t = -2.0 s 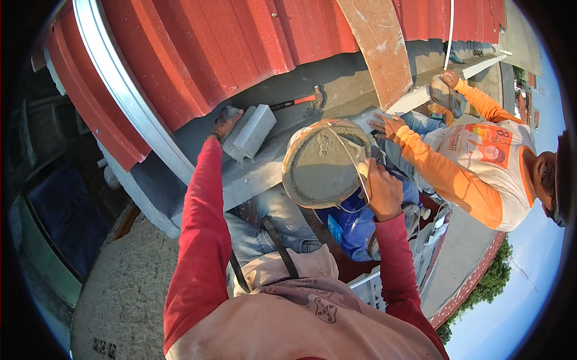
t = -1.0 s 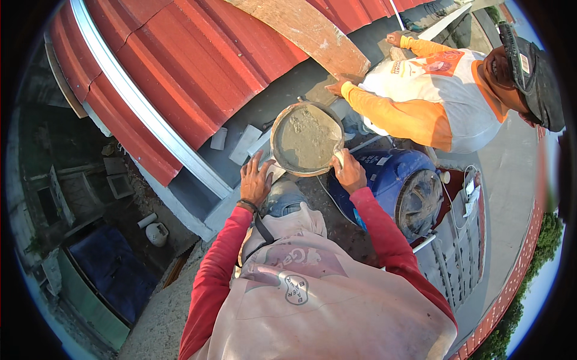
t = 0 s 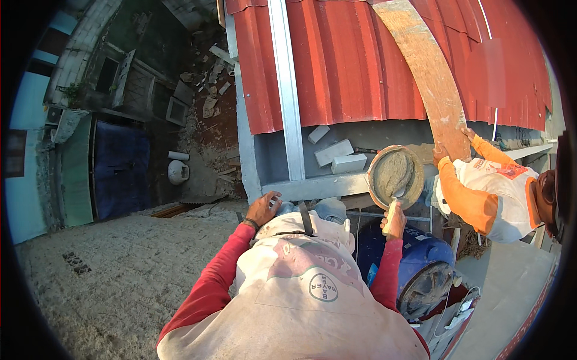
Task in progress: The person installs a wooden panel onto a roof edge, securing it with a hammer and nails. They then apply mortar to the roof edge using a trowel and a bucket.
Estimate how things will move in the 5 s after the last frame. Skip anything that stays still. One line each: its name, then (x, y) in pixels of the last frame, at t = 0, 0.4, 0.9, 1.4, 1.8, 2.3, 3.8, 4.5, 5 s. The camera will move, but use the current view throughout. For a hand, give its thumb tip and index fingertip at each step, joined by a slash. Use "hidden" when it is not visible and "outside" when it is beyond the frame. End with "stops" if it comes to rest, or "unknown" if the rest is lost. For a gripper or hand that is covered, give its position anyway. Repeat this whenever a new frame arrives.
wooden-handled mortar trowel: (396, 196) (413, 197) (260, 134) (244, 93) (265, 123) (412, 203) (246, 84) (242, 121) (405, 200)
left hand: (280, 203)/(279, 195) (260, 172)/(250, 166) (259, 160)/(247, 159) (259, 160)/(247, 159) (258, 162)/(247, 161) (248, 157)/(235, 161) (261, 160)/(249, 160) (256, 162)/(243, 161) (327, 165)/(331, 148)
right hand: (400, 201)/(391, 204) (413, 212)/(407, 215) (267, 139)/(267, 147) (255, 92)/(244, 99) (269, 135)/(271, 140) (409, 210)/(416, 217) (252, 81)/(242, 89) (253, 125)/(243, 138) (389, 214)/(394, 214)

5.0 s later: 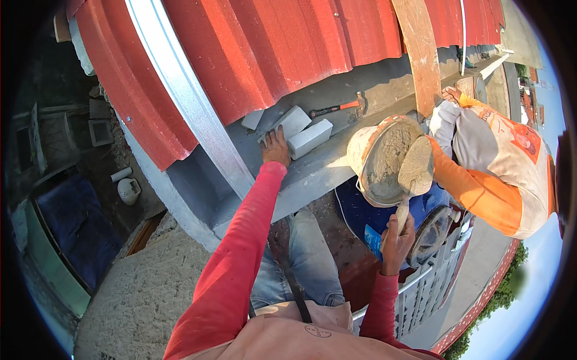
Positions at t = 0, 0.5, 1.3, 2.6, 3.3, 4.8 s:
wooden-handled mortar trowel: (408, 191) (399, 182) (412, 175) (413, 179) (409, 175) (401, 190)
large white concrete block: (288, 124) (297, 135) (107, 106) (123, 85) (123, 86) (176, 193)
left hand: (280, 147)/(279, 125) (303, 155)/(284, 134) (109, 108)/(88, 110) (118, 87)/(103, 88) (119, 86)/(106, 88) (165, 201)/(169, 187)
right hand: (393, 216)/(397, 210) (385, 206)/(398, 200) (401, 190)/(414, 178) (396, 192)/(418, 184) (397, 200)/(413, 183) (392, 207)/(403, 206)

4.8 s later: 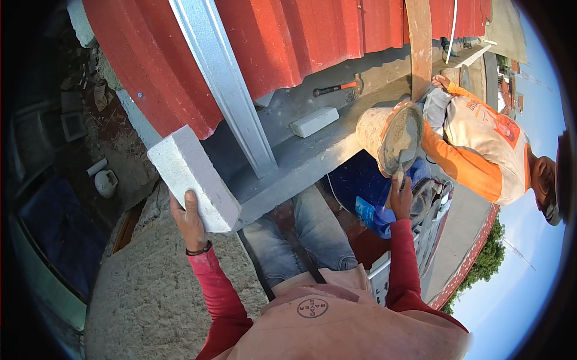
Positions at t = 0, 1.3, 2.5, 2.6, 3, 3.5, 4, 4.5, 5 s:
wooden-handled mortar trowel: (400, 162) (397, 155) (412, 148) (411, 149) (409, 145) (405, 147) (406, 151) (421, 153) (400, 141)
large white concrete block: (194, 180) (292, 105) stops
small white block piece: (264, 99) (272, 146) (109, 51) (109, 52) (108, 51) (97, 61) stops
left hand: (185, 191)/(180, 175) (282, 157)/(249, 145) (108, 56)/(106, 57) (109, 56)/(107, 57) (112, 53)/(103, 58) (126, 67)/(95, 62) (127, 65)/(99, 59) (135, 165)/(114, 165) (237, 254)/(231, 250)
right hand: (394, 177)/(402, 176) (390, 169)/(394, 167) (403, 164)/(409, 163) (403, 164)/(409, 164) (403, 162)/(405, 162) (401, 163)/(402, 167) (402, 163)/(401, 168) (418, 170)/(425, 165) (398, 159)/(403, 154)

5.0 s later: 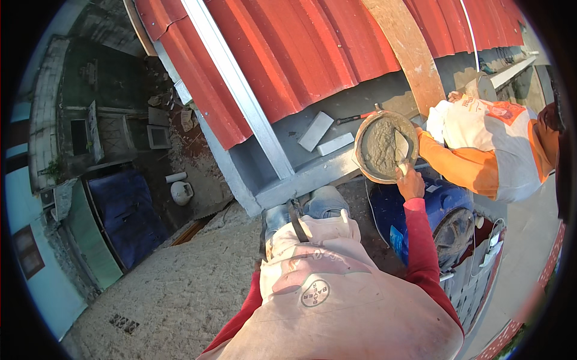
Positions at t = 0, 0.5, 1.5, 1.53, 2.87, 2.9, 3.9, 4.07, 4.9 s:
wooden-handled mortar trowel: (402, 155) (391, 161) (267, 165) (254, 164) (211, 134) (209, 138) (406, 165) (399, 170) (355, 156)
left hand: (263, 247)/(261, 245) (246, 204)/(245, 200) (193, 150)/(202, 142) (189, 144)/(199, 136) (179, 108)/(199, 99) (178, 109)/(198, 100) (204, 168)/(210, 163) (203, 182)/(208, 176) (179, 138)/(188, 130)
right hand: (400, 172)/(409, 168) (389, 166)/(386, 168) (277, 180)/(280, 177) (264, 177)/(267, 175) (220, 136)/(220, 149) (219, 137)/(220, 150) (405, 178)/(416, 173) (396, 179)/(403, 176) (358, 180)/(360, 177)

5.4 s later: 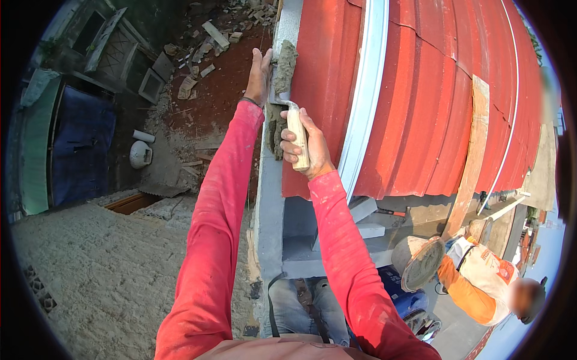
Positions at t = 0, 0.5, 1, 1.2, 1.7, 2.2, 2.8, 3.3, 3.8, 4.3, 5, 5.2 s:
wooden-handled mortar trowel: (287, 101) (295, 105) (289, 109) (300, 94) (313, 65) (320, 90) (295, 147) (275, 163) (276, 162) (256, 162) (426, 281) (421, 277)
right hand: (306, 112)/(284, 117) (312, 110)/(291, 117) (313, 109)/(289, 117) (319, 96)/(298, 105) (326, 89)/(331, 80) (321, 120)/(331, 110) (289, 174)/(299, 168) (284, 167)/(273, 176) (287, 164)/(276, 175) (238, 166)/(249, 171) (416, 294)/(416, 286) (411, 286)/(416, 281)

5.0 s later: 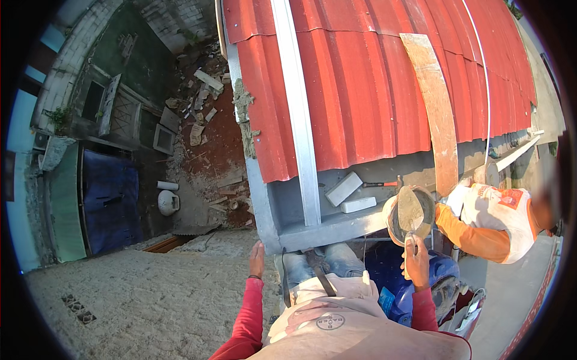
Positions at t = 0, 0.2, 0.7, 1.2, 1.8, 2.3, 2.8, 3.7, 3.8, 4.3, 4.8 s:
long plywood panel: (437, 103) (437, 103) (437, 103) (437, 103) (439, 105) (441, 103) (417, 68) (220, 152) (215, 170) (188, 182) (216, 167)
left hand: (262, 246)/(260, 242) (271, 271)/(268, 272) (240, 262)/(258, 252) (279, 283)/(272, 281) (237, 279)/(245, 290) (300, 278)/(295, 274) (325, 206)/(313, 184) (215, 235)/(206, 228) (209, 234)/(201, 228) (179, 205)/(176, 203) (214, 213)/(205, 208)
right hand: (406, 242)/(408, 237) (411, 243)/(417, 238) (437, 185)/(437, 187) (431, 173)/(444, 170) (426, 166)/(443, 159) (438, 168)/(447, 156) (445, 136)/(448, 129) (358, 179)/(357, 179) (356, 194)/(355, 194) (385, 190)/(385, 197) (391, 189)/(387, 192)

